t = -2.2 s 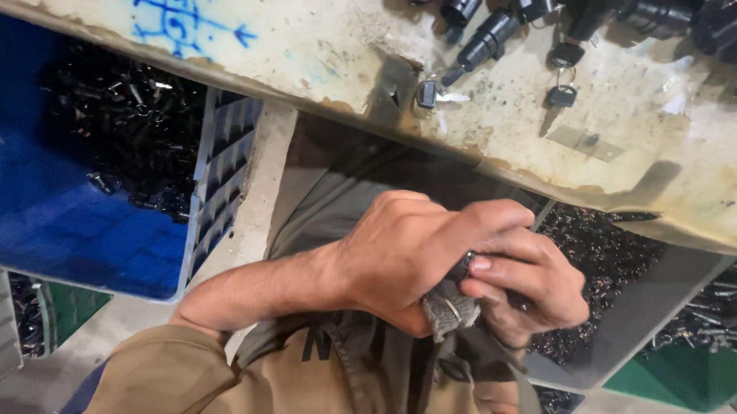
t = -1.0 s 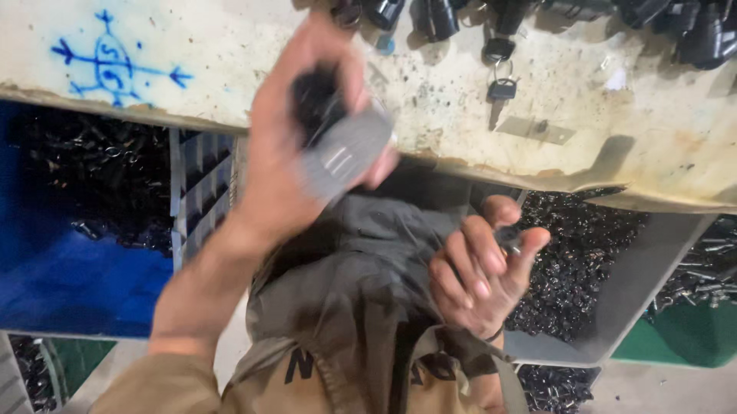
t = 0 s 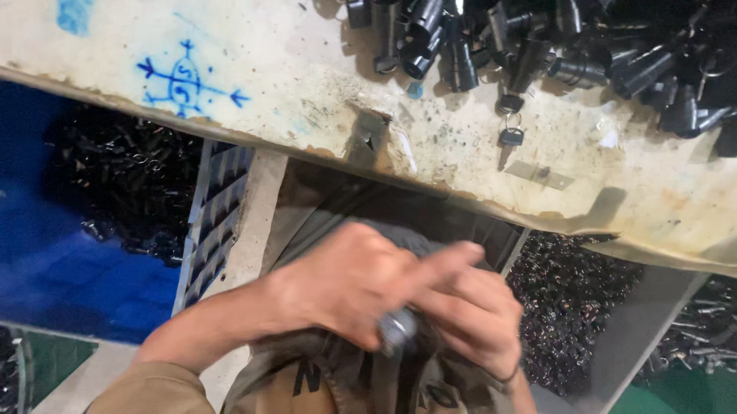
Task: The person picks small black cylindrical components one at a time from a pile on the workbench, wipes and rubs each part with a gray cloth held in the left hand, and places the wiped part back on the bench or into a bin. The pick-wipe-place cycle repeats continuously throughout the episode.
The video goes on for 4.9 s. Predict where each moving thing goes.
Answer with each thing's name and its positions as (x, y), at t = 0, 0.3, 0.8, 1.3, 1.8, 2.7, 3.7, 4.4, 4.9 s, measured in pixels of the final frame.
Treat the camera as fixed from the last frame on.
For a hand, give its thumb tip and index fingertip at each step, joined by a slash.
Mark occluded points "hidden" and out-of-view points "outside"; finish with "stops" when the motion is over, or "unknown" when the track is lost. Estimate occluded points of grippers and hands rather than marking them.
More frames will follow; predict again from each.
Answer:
black cylindrical lock housing: hidden hidden (369, 73) (441, 288) (445, 291) (458, 321) hidden hidden hidden
black cylindrical lock housing: hidden hidden hidden (443, 77) (443, 77) (443, 77) hidden (445, 288) hidden
small round black switch insert: hidden (488, 239) (521, 258) (460, 288) (461, 286) (468, 312) hidden hidden hidden
small round black switch insert: hidden hidden hidden hidden hidden hidden (510, 281) (455, 284) hidden
left hand: (384, 316)/(454, 233) (253, 177)/(219, 96) (416, 122)/(405, 82) (463, 317)/(485, 218) (455, 321)/(497, 215) (439, 356)/(519, 234) unknown
right hand: (428, 307)/(422, 287) (516, 242)/(501, 211) (549, 268)/(529, 238) (462, 295)/(485, 286) (469, 295)/(485, 294) (459, 313)/(482, 306) (532, 274)/(511, 265) (470, 282)/(480, 271) (499, 238)/(516, 212)

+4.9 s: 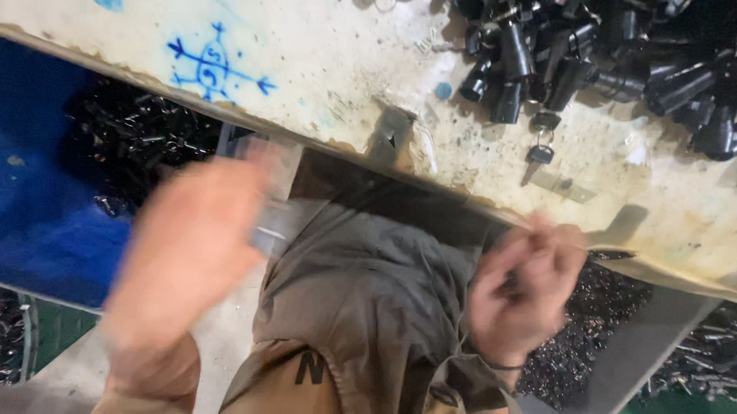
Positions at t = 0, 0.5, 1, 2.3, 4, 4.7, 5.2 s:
small round black switch insert: hidden (536, 299) (517, 296) hidden hidden hidden hidden
left hand: (259, 235)/(268, 154) (398, 28)/outside (444, 305)/(443, 263) (459, 19)/outside (390, 22)/(400, 10) unknown
right hand: (516, 247)/(535, 222) (548, 296)/(536, 251) (544, 307)/(566, 282) (552, 291)/(528, 257) (503, 258)/(508, 243) (623, 327)/(608, 321) (606, 338)/(623, 329)

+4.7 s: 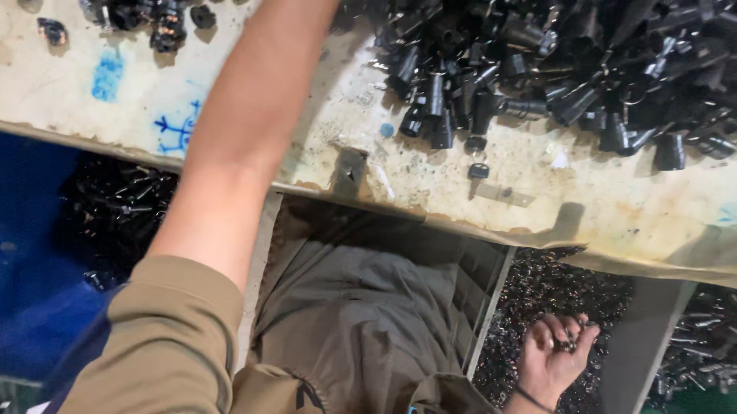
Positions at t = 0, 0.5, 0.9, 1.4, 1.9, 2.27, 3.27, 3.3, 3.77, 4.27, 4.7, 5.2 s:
black cylindrical lock housing: hidden hidden hidden (418, 160) (438, 308) hidden hidden hidden hidden hidden hidden hidden
black cylindrical lock housing: hidden hidden hidden hidden hidden hidden (359, 258) (375, 271) (384, 269) hidden hidden hidden
small round black switch insert: hidden (588, 314) (516, 307) (492, 300) (446, 303) hidden hidden hidden hidden hidden hidden hidden
small round black switch insert: hidden hidden hidden hidden hidden hidden hidden hidden hidden hidden (455, 255) (441, 289)
right hand: (606, 323)/(590, 318) (585, 331)/(598, 320) (526, 321)/(533, 297) (511, 311)/(501, 291) (452, 306)/(459, 296) (419, 328)/(424, 308) (499, 296)/(494, 279) (498, 306)/(501, 283) (479, 307)/(499, 286) (417, 319)/(420, 294) (488, 258)/(464, 238) (462, 295)/(455, 272)

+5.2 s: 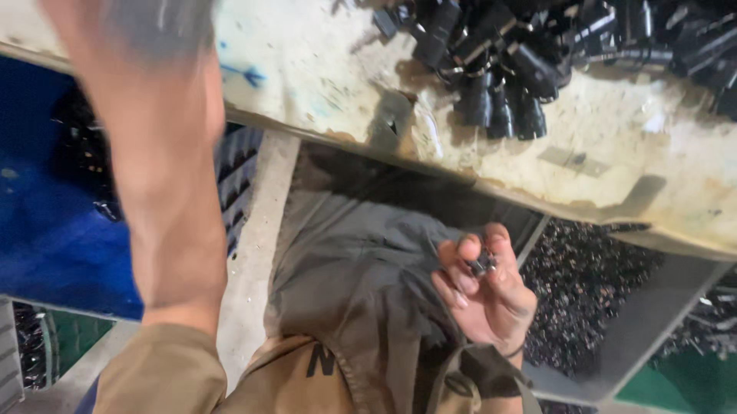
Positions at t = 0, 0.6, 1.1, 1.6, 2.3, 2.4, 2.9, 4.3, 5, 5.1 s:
small round black switch insert: hidden hidden hidden (509, 265) (510, 292) (493, 288) hidden hidden hidden hidden
small round black switch insert: hidden hidden hidden hidden hidden hidden hidden hidden (517, 249) (499, 238)
left hand: (229, 46)/outside (438, 320)/(495, 219) (250, 229)/(256, 159) (414, 49)/(403, 17) (464, 306)/(470, 237) (468, 320)/(478, 229) (395, 312)/(486, 218) unknown
right hand: (506, 273)/(500, 246) (451, 298)/(470, 281) (523, 247)/(537, 219) (533, 278)/(516, 246) (526, 309)/(562, 290) (497, 292)/(518, 281) (435, 293)/(439, 271) (671, 318)/(667, 304) (550, 248)/(530, 241) (523, 245)/(507, 225)

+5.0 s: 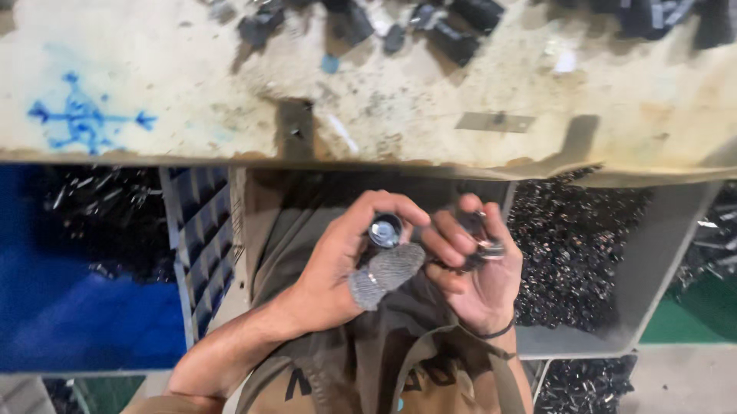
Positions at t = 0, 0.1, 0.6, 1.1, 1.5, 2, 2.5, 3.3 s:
black cylindrical lock housing: (385, 231) (380, 236) (387, 259) hidden hidden hidden hidden hidden
black cylindrical lock housing: hidden hidden hidden hidden hidden hidden (398, 282) (399, 263)
small round black switch insert: (470, 222) (450, 216) (455, 260) hidden hidden hidden hidden hidden
small round black switch insert: hidden hidden hidden hidden (439, 242) (444, 240) (442, 253) (437, 276)
left hand: (415, 262)/(410, 221) (409, 265)/(400, 226) (412, 293)/(411, 210) (381, 327)/(436, 211) (215, 190)/(197, 109) (329, 114)/(325, 103) (415, 310)/(411, 209) (427, 298)/(418, 206)
right hand: (503, 213)/(478, 211) (475, 217)/(452, 201) (479, 256)/(477, 227) (420, 291)/(416, 275) (469, 219)/(441, 216) (469, 233)/(453, 235) (441, 273)/(451, 264) (461, 276)/(461, 254)

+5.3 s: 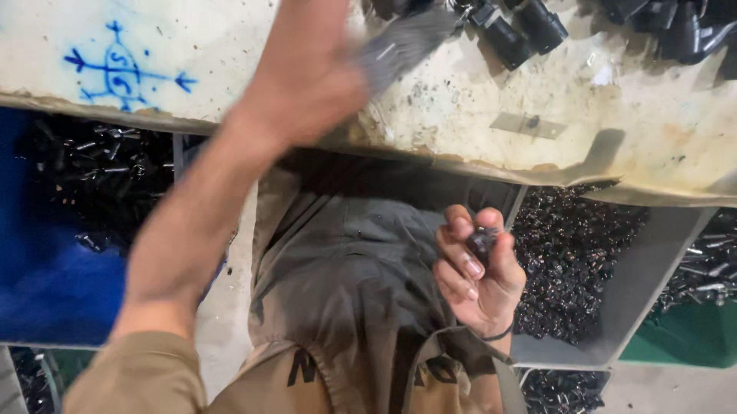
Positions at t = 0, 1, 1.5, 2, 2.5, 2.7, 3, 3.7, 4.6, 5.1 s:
black cylindrical lock housing: (504, 40) (504, 40) (504, 40) (504, 40) (522, 48) (489, 63) (398, 197) (427, 257) hidden hidden
small round black switch insert: (483, 240) (432, 265) (402, 279) hidden hidden hidden hidden hidden hidden hidden
small round black switch insert: hidden hidden hidden hidden (483, 251) (477, 226) (501, 215) (441, 249) hidden hidden
left hand: (416, 78)/(402, 37) (405, 310)/(478, 189) (393, 351)/(442, 210) (264, 234)/(275, 167) (480, 62)/(521, 19) (459, 79)/(472, 50) (410, 214)/(425, 204) (426, 288)/(472, 182) (224, 243)/(210, 167) unknown
right hand: (518, 243)/(494, 228) (423, 276)/(439, 266) (388, 296)/(406, 283) (443, 228)/(444, 204) (503, 247)/(476, 234) (499, 233)/(476, 203) (516, 220)/(507, 207) (445, 256)/(462, 250) (531, 203)/(511, 203) (538, 236)/(517, 197)

